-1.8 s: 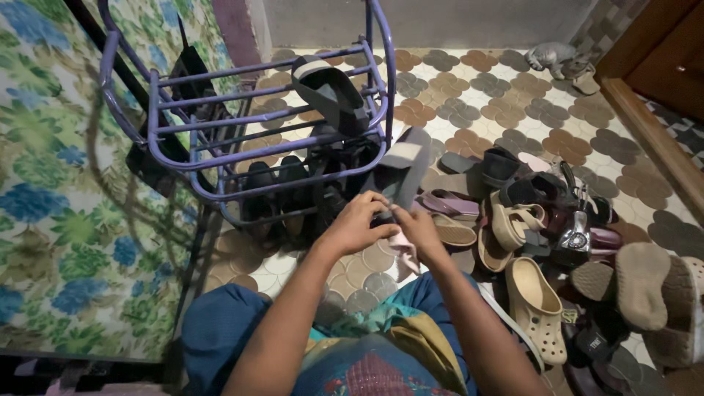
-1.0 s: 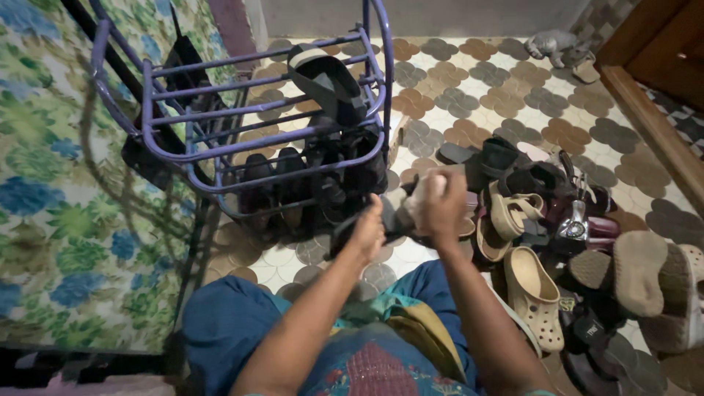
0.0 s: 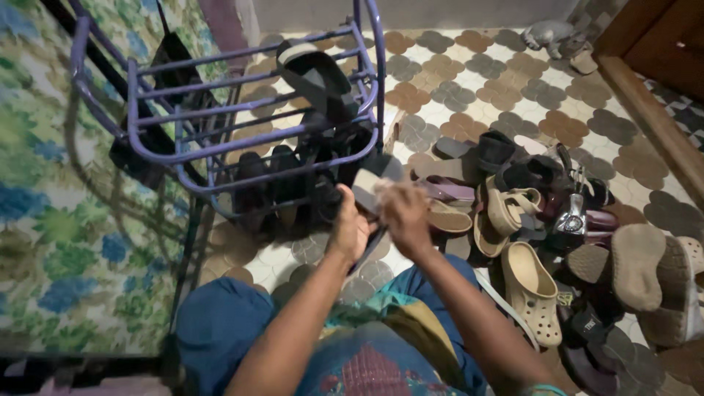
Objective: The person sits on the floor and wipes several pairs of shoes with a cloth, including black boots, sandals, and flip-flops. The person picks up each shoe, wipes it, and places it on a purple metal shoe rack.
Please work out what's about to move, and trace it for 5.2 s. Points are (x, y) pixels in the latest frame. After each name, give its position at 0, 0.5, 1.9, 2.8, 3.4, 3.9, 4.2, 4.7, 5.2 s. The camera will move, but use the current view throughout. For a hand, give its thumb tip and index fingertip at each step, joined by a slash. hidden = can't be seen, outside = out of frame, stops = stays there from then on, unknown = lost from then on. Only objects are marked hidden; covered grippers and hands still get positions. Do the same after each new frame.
grey slide sandal with cream stripe: (372, 198) (364, 184) (366, 188) (354, 210) (376, 175) (348, 179) (344, 188) (340, 187) (332, 184)
pink cloth: (384, 196) (377, 177) (422, 175) (413, 184) (354, 190) (394, 224) (354, 156) (367, 174) (354, 175)
left hand: (341, 188)/(376, 182) (349, 177)/(367, 168) (356, 176)/(378, 167) (398, 210)/(397, 213) (392, 218)/(381, 191) (370, 220)/(373, 220) (381, 229)/(378, 228) (373, 233)/(377, 231) (382, 229)/(374, 229)
right hand: (382, 209)/(377, 194) (381, 186)/(383, 163) (415, 190)/(423, 169) (412, 202)/(404, 178) (337, 209)/(319, 190) (407, 201)/(399, 198) (370, 190)/(361, 171) (379, 196)/(374, 178) (374, 204)/(362, 193)

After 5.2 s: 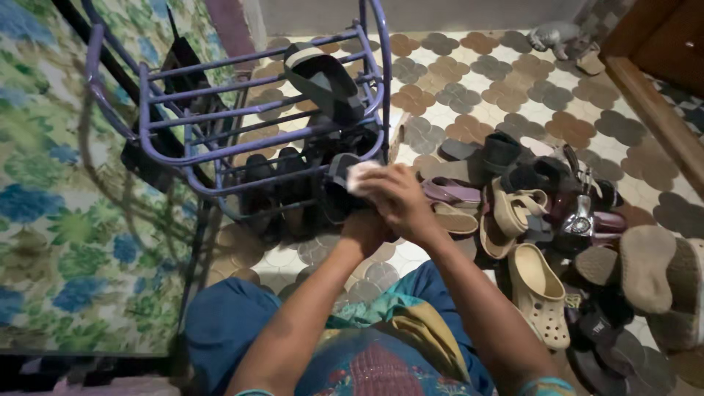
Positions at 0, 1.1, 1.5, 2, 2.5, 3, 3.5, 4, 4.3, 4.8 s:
grey slide sandal with cream stripe: (341, 187) (339, 200) (381, 216) (337, 183) (370, 146) (381, 154) (353, 151) (366, 185) (397, 162) (421, 168)
grey slide sandal with cream stripe: (323, 82) (323, 82) (323, 82) (323, 82) (323, 82) (323, 82) (323, 82) (323, 82) (323, 82) (309, 86)
pink cloth: (362, 177) (493, 210) (403, 172) (380, 230) (384, 208) (409, 204) (383, 239) (405, 246) stops
left hand: (390, 231)/(382, 231) (364, 215)/(368, 212) (371, 194)/(392, 194) (296, 167)/(328, 157) (351, 142)/(362, 135) (360, 149)/(370, 140) (328, 155)/(344, 137) (396, 186)/(375, 164) (449, 191)/(401, 163) (374, 93)/(329, 56)
right hand: (382, 205)/(371, 194) (434, 214)/(430, 202) (398, 189)/(407, 166) (396, 235)/(390, 224) (376, 223)/(372, 212) (395, 231)/(396, 214) (382, 215)/(385, 209) (334, 252)/(353, 230) (375, 193)/(393, 183) (404, 187)/(415, 188)

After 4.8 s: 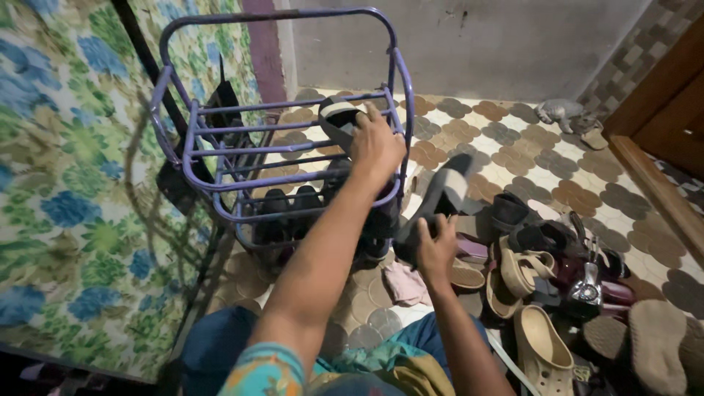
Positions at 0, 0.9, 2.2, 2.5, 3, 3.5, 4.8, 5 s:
grey slide sandal with cream stripe: (437, 204) (512, 260) (472, 262) (433, 261) (375, 212) (347, 176) (336, 238) (322, 252)
grey slide sandal with cream stripe: (344, 123) (468, 175) (470, 229) (429, 226) (315, 206) (304, 179) (282, 236) (279, 250)
left hand: (399, 133)/(362, 99) (461, 162)/(450, 164) (477, 227)/(480, 230) (437, 238)/(439, 220) (337, 217)/(337, 214) (320, 206)/(324, 195) (282, 286)/(286, 282) (287, 299)/(288, 296)
right hand: (420, 219)/(430, 222) (517, 257)/(521, 259) (477, 240)/(484, 249) (433, 253)/(438, 243) (342, 248)/(344, 238) (337, 214)/(333, 196) (358, 292)/(360, 274) (347, 300)/(347, 289)

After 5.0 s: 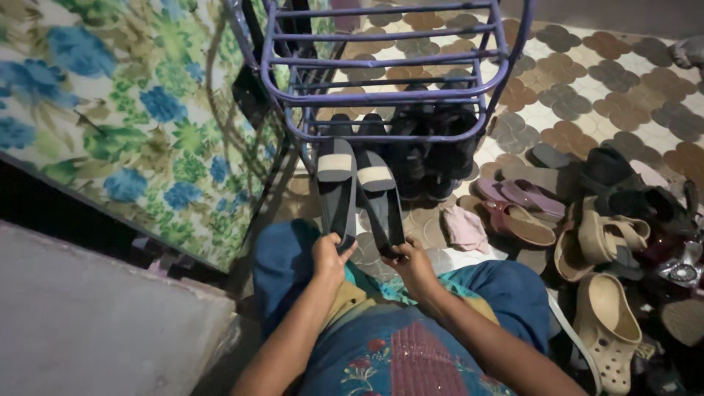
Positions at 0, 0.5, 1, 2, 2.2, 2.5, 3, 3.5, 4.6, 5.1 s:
grey slide sandal with cream stripe: (380, 198) (359, 186) (338, 141) (336, 129) stops
grey slide sandal with cream stripe: (337, 189) (319, 184) (308, 140) (308, 125) stops
pink cloth: (465, 228) (465, 228) (465, 228) (465, 228) (465, 228) (463, 219) (482, 213) (545, 189) (568, 250) (604, 362)
beige clog: (607, 330) (607, 330) (607, 330) (607, 330) (607, 330) (607, 330) (607, 330) (607, 330) (607, 330) (598, 299)
left hand: (338, 238)/(340, 236) (320, 214)/(319, 213) (306, 163)/(302, 161) (375, 179)/(364, 162) (389, 176)/(403, 169) (469, 179)/(484, 177) (463, 220)/(467, 216) (489, 230)/(490, 201) (549, 254)/(567, 246) (542, 283)/(549, 280)
right hand: (398, 249)/(398, 239) (374, 219)/(370, 221) (336, 177)/(342, 163) (368, 167)/(350, 168) (403, 183)/(396, 162) (458, 230)/(465, 219) (499, 204)/(502, 200) (547, 203)/(549, 189) (588, 229)/(591, 239) (576, 308)/(575, 309)

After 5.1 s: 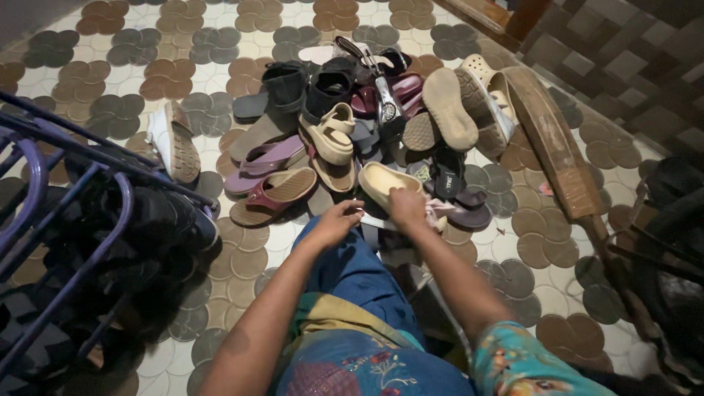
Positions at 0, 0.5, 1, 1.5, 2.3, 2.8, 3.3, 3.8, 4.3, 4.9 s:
pink cloth: (438, 211) (526, 225) (481, 207) (395, 226) (443, 178) (365, 155) (411, 209) (451, 210) (360, 207) (441, 156)
beige clog: (394, 191) (531, 250) (520, 242) stops
black strappy sandal: (447, 174) (447, 174) (456, 161) (397, 171) (344, 162) (345, 163) (339, 162) (319, 171) (306, 186) (259, 228)
black strappy sandal: hidden (399, 230) (399, 230) (399, 230) (399, 230) (399, 230) (399, 230) (409, 233) (386, 213) (341, 173)
beige platform sandal: (450, 108) (450, 108) (450, 108) (450, 108) (453, 112) (427, 117) stops
left hand: (360, 215)/(363, 204) (384, 217)/(386, 201) (387, 218)/(390, 203) (373, 203)/(367, 192) (339, 193)/(338, 189) (339, 193)/(341, 190) (335, 190)/(337, 188) (321, 197)/(324, 195) (312, 209)/(314, 209) (280, 237)/(279, 240)
right hand: (394, 200)/(395, 199) (489, 191)/(491, 190) (432, 184)/(468, 174) (399, 183)/(398, 194) (449, 153)/(479, 155) (357, 153)/(362, 144) (389, 191)/(392, 184) (405, 208)/(406, 207) (358, 182)/(353, 185) (359, 153)/(382, 138)

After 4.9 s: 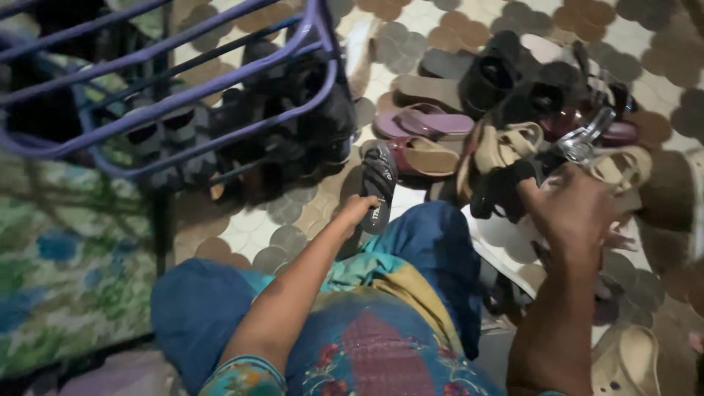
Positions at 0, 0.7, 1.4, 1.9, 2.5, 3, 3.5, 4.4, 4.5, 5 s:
pink cloth: (616, 236) (378, 194) (390, 181) (309, 204) (313, 224) (311, 216) (385, 171) (308, 191) (312, 201) (406, 186)
black strappy sandal: (377, 185) (306, 227) (323, 205) (275, 211) (274, 224) (276, 221) (269, 216) (318, 182) (303, 154) (308, 161)
black strappy sandal: (508, 189) (334, 214) (345, 238) stops
left hand: (377, 202)/(372, 203) (290, 228)/(271, 223) (309, 199)/(319, 195) (327, 227)/(322, 207) (347, 250)/(348, 229) (337, 241)/(342, 218) (307, 235)/(312, 215) (288, 174)/(290, 177) (286, 164)/(282, 180) (283, 168)/(284, 138)
right hand: (524, 179)/(556, 179) (372, 205)/(375, 175) (390, 193)/(405, 165) (330, 230)/(301, 215) (340, 242)/(302, 225) (335, 239)/(317, 228) (391, 198)/(374, 178) (317, 203)/(291, 179) (322, 227)/(304, 205) (401, 205)/(415, 184)

